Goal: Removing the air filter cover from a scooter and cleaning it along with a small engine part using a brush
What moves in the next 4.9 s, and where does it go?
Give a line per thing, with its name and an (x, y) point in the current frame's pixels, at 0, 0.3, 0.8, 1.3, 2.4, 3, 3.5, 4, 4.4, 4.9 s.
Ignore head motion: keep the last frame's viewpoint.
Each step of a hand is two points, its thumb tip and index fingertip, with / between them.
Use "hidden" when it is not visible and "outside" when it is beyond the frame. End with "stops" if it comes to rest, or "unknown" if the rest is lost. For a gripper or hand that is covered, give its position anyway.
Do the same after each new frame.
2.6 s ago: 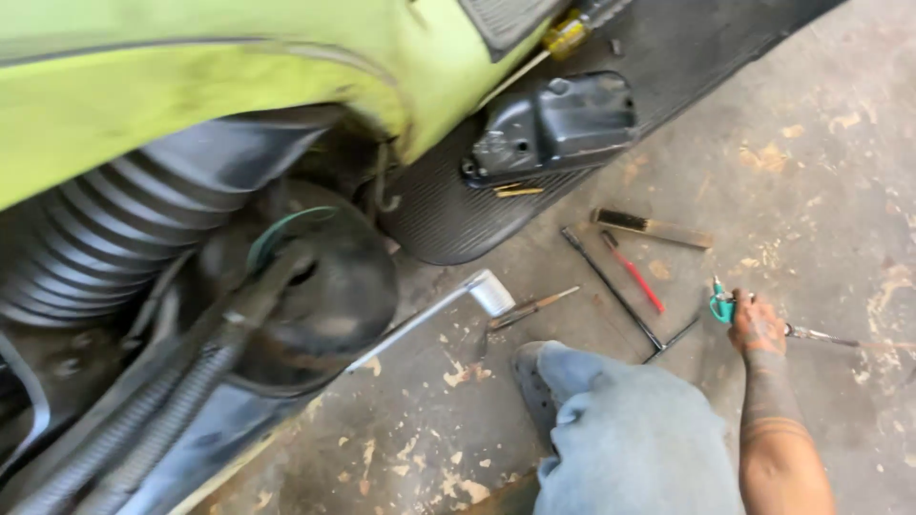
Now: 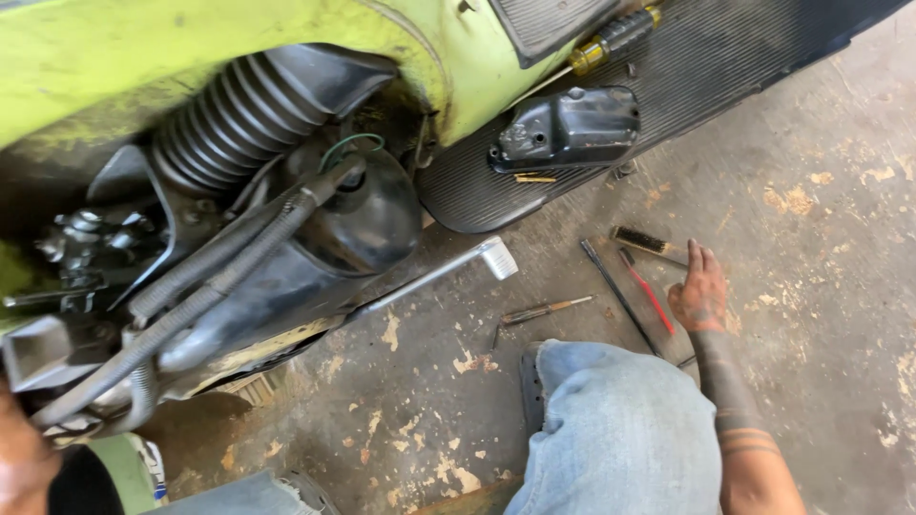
black air filter cover: (567, 129) (567, 129) (554, 124) (559, 114) (548, 119) (528, 173) (280, 503) outside outside (165, 503)
left hand: (57, 396)/(27, 353) (6, 396)/(27, 385) (20, 346)/(9, 338) (23, 363)/outside (72, 390)/(8, 359) (155, 428)/(145, 363) (183, 455)/(297, 435) (208, 510)/(265, 491) outside (175, 513)/(211, 469)
right hand: (682, 287)/(694, 238) (676, 280)/(695, 230) (587, 155)/(572, 69) (597, 143)/(575, 65) (577, 151)/(558, 74) (586, 226)/(516, 93) outside outside (688, 278)/(704, 223) (667, 275)/(683, 245)

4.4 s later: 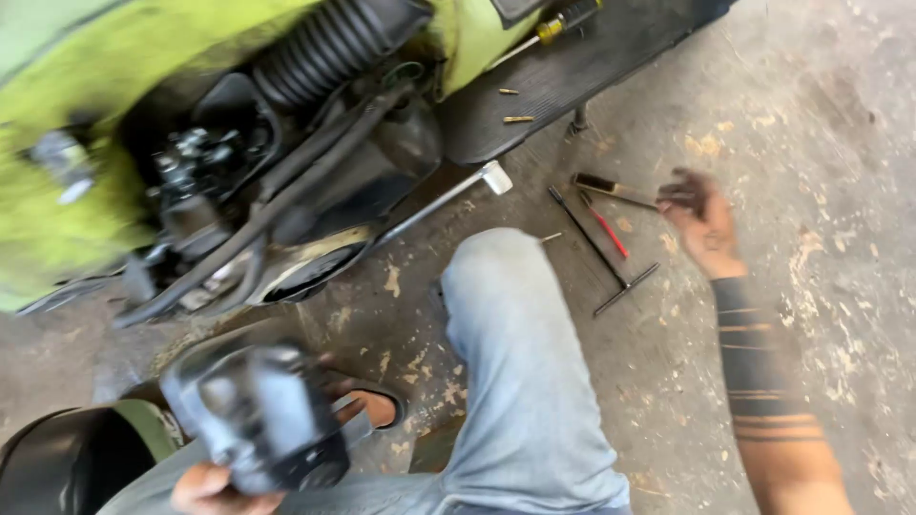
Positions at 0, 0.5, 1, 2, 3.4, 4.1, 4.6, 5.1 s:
black air filter cover: (265, 418) (228, 402) (258, 449) (316, 353) hidden hidden (314, 388) (266, 373)
wooden-handled brush: (627, 193) (627, 193) (614, 224) (261, 356) (100, 360) (240, 352) (146, 371) (61, 506)
left hand: (230, 466)/(263, 370) (237, 414)/(268, 377) (217, 505)/(250, 482) (274, 369)/(322, 339) unknown
right hand: (659, 210)/(670, 169) (628, 246)/(640, 221) (644, 248)/(650, 245) (463, 317)/(482, 277) (381, 357)/(389, 315) (404, 357)/(405, 334) (369, 359)/(378, 329) (359, 360)/(374, 318)

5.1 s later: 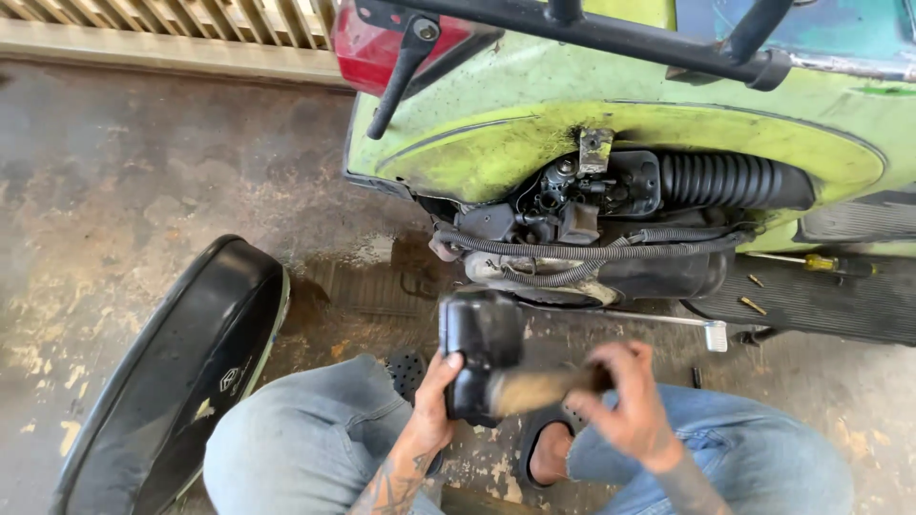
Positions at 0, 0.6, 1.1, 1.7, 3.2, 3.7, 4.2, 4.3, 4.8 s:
black air filter cover: (481, 351) (511, 358) (488, 334) (472, 327) (482, 331) (448, 323) (384, 307) (354, 307) (366, 306)
wooden-handled brush: (558, 386) (565, 383) (539, 372) (518, 351) (594, 348) (516, 347) (535, 380) (567, 394) (541, 396)
left hand: (456, 364)/(476, 340) (474, 375)/(500, 349) (476, 363)/(489, 332) (475, 370)/(486, 342) (445, 346)/(472, 333) (415, 341)/(443, 320) (344, 330)/(371, 293) (312, 329)/(341, 288) (338, 325)/(356, 281)
right hand: (574, 390)/(587, 363) (591, 383)/(617, 349) (556, 420)/(565, 369) (541, 395)/(542, 346) (605, 427)/(615, 359) (543, 410)/(538, 358) (547, 425)/(543, 384) (580, 436)/(575, 390) (552, 426)/(546, 394)

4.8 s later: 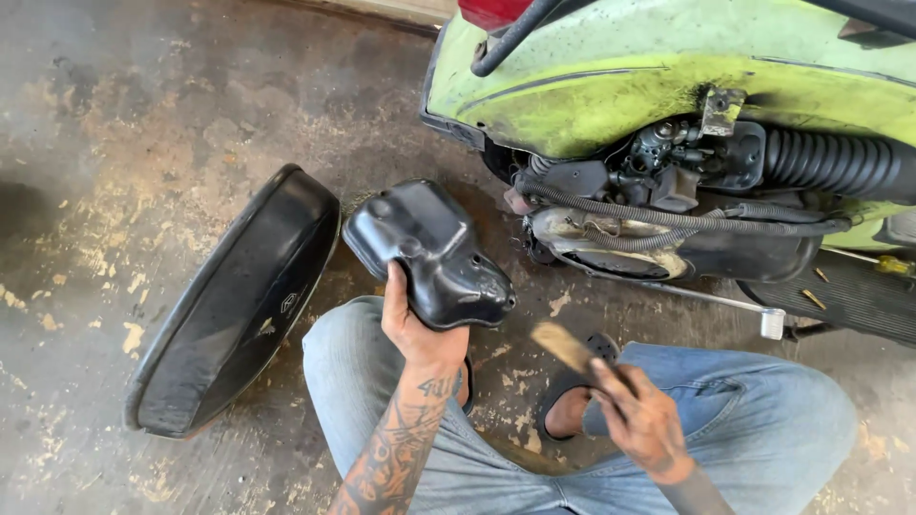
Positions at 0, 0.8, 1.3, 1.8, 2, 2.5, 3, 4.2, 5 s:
black air filter cover: (428, 255) (424, 256) (418, 254) (415, 253) (445, 258) (452, 264) (472, 255) (447, 252) (507, 278)
wooden-handled brush: (584, 360) (543, 343) (545, 338) (556, 337) (533, 335) (520, 329) (535, 304) (602, 349) (599, 312)
left hand: (403, 269)/(418, 229) (406, 267)/(419, 237) (404, 263)/(411, 237) (402, 261)/(402, 230) (426, 270)/(436, 242) (429, 273)/(449, 247) (448, 279)/(466, 262) (397, 266)/(425, 227) (466, 278)/(497, 274)
right hand: (592, 390)/(591, 359) (557, 366)/(555, 342) (556, 367)/(557, 338) (569, 367)/(571, 338) (546, 367)/(551, 340) (534, 357)/(537, 331) (551, 351)/(555, 313) (602, 388)/(618, 341) (610, 335)/(590, 306)

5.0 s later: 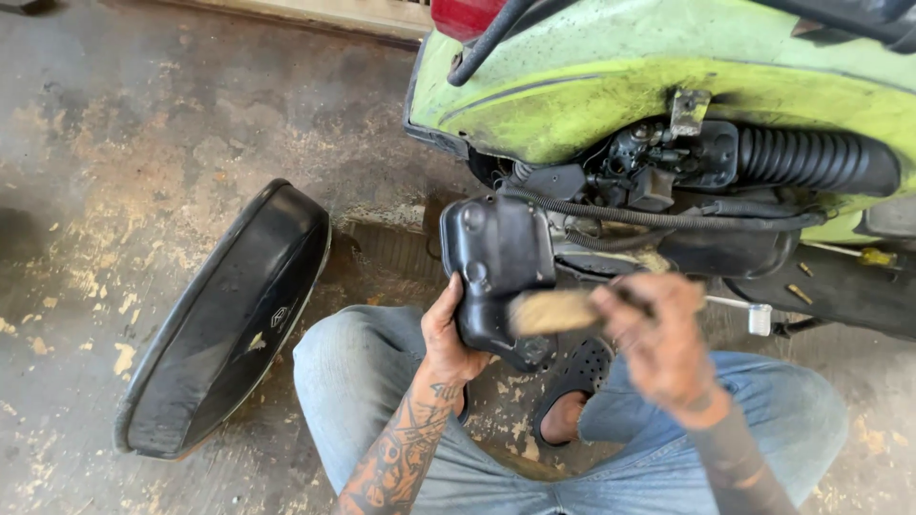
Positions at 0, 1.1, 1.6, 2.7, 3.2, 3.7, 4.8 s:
black air filter cover: (498, 276) (533, 290) (521, 280) (481, 268) (476, 272) (518, 289) (444, 260)
wooden-handled brush: (587, 308) (567, 323) (570, 332) (610, 317) (585, 319) (594, 337) (650, 309)
left hand: (456, 277)/(488, 272) (493, 284)/(522, 286) (479, 288)/(515, 272) (450, 290)/(477, 269) (452, 289)/(482, 270) (484, 292)/(515, 285) (403, 277)/(429, 250)
right hand: (598, 330)/(578, 302) (603, 305)/(608, 296) (607, 332)/(587, 310) (617, 348)/(611, 316) (598, 346)/(592, 318) (624, 361)/(602, 328) (656, 347)/(661, 304)

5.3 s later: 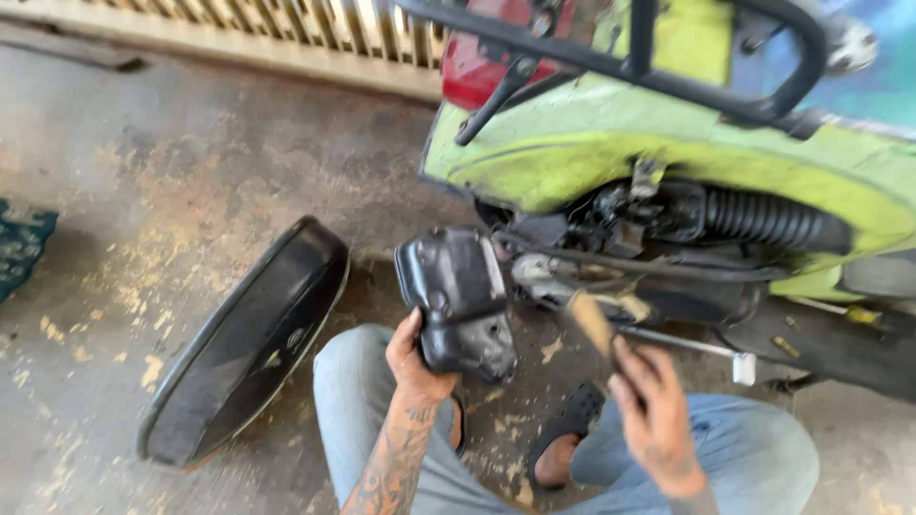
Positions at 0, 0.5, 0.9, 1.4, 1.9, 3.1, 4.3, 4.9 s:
black air filter cover: (457, 300) (493, 307) (514, 322) (529, 327) (553, 276) (513, 299) (570, 331) (573, 331)
wooden-handled brush: (605, 340) (574, 392) (584, 387) (568, 423) (550, 372) (581, 307) (654, 275) (650, 286)
left hand: (418, 312)/(440, 297) (448, 308)/(500, 266) (478, 326)/(502, 311) (494, 325)/(520, 325) (514, 260)/(566, 264) (474, 291)/(516, 266) (549, 381)/(562, 351) (556, 378)/(572, 343)
right hand: (605, 386)/(605, 349) (592, 411)/(594, 370) (582, 403)/(581, 351) (582, 423)/(570, 390) (570, 357)/(565, 320) (585, 319)/(593, 290) (655, 310)/(657, 259) (660, 321)/(656, 267)

